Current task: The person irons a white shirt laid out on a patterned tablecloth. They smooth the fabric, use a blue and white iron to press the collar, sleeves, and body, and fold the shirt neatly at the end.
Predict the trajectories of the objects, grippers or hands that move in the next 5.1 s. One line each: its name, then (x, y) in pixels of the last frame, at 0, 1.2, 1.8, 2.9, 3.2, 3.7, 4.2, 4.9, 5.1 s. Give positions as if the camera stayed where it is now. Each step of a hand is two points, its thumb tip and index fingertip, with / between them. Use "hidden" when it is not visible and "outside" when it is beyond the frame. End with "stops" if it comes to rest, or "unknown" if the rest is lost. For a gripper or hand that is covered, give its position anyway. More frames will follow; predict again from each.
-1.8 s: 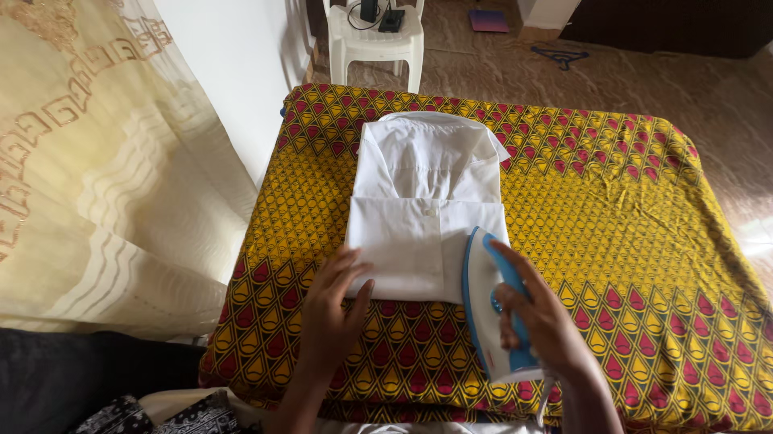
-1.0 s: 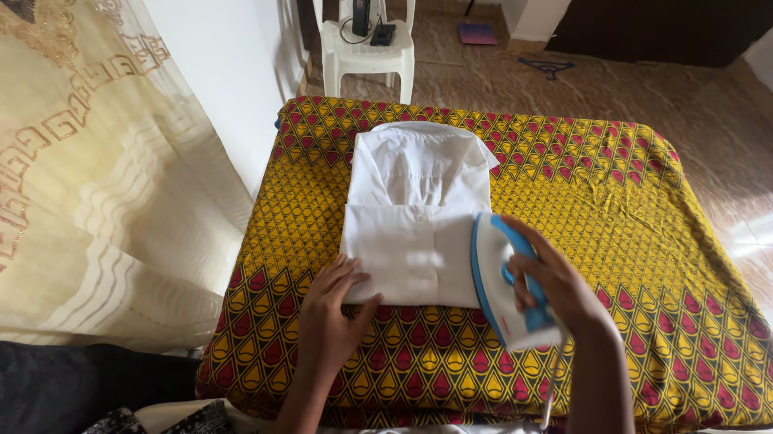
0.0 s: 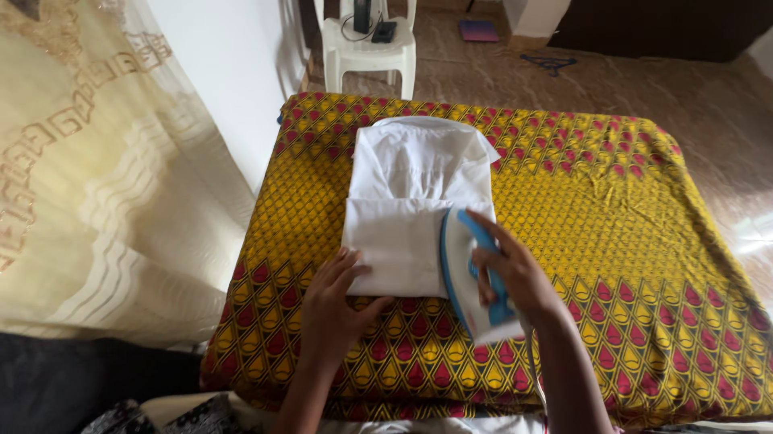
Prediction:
white button-up shirt: (419, 206) (419, 206) (419, 206) (435, 286) (434, 246) (424, 235) (426, 232) (430, 237) (430, 237)
blue and white iron: (476, 276) (619, 325) stops
left hand: (386, 298)/(364, 271) (365, 299)/(380, 274) (375, 294)/(373, 265) (339, 332)/(346, 315) (350, 229)/(350, 219) (360, 198)/(352, 193) (385, 200)/(377, 168) (379, 213)/(369, 184) (362, 210)/(355, 179)
right hand: (476, 257)/(469, 218) (634, 300)/(644, 270) (512, 275)/(533, 267) (559, 363)/(535, 323) (523, 247)/(524, 247) (494, 208)/(505, 209) (472, 214)/(487, 182) (610, 233)/(637, 202) (639, 301)/(690, 274)

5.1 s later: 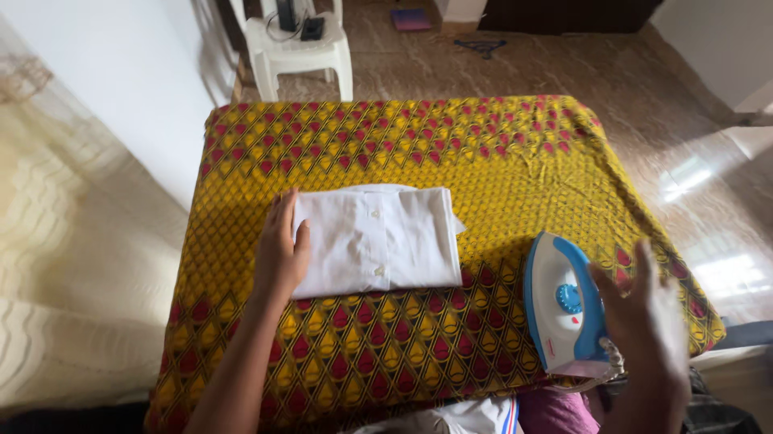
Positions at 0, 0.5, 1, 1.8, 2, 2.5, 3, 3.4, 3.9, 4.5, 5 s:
blue and white iron: (566, 304) (472, 266) (415, 251) (426, 238) (427, 229) (433, 283) (416, 256) (438, 327) (365, 309) (322, 241) (306, 289)
left hand: (306, 220)/(293, 188) (306, 223)/(289, 196) (378, 256)/(371, 216) (381, 261)/(371, 215) (380, 262)/(370, 217) (377, 263)/(369, 216) (378, 258)/(368, 213) (357, 236)/(361, 209) (162, 196)/(189, 186) (171, 192)/(201, 191) (147, 205)/(192, 199)
right hand: (585, 272)/(626, 239) (480, 257)/(489, 206) (413, 225)/(412, 183) (431, 214)/(436, 175) (435, 205)/(439, 167) (435, 264)/(431, 217) (412, 232)/(410, 192) (439, 322)/(428, 259) (374, 312)/(374, 249) (322, 206)/(317, 198) (299, 262)/(298, 258)

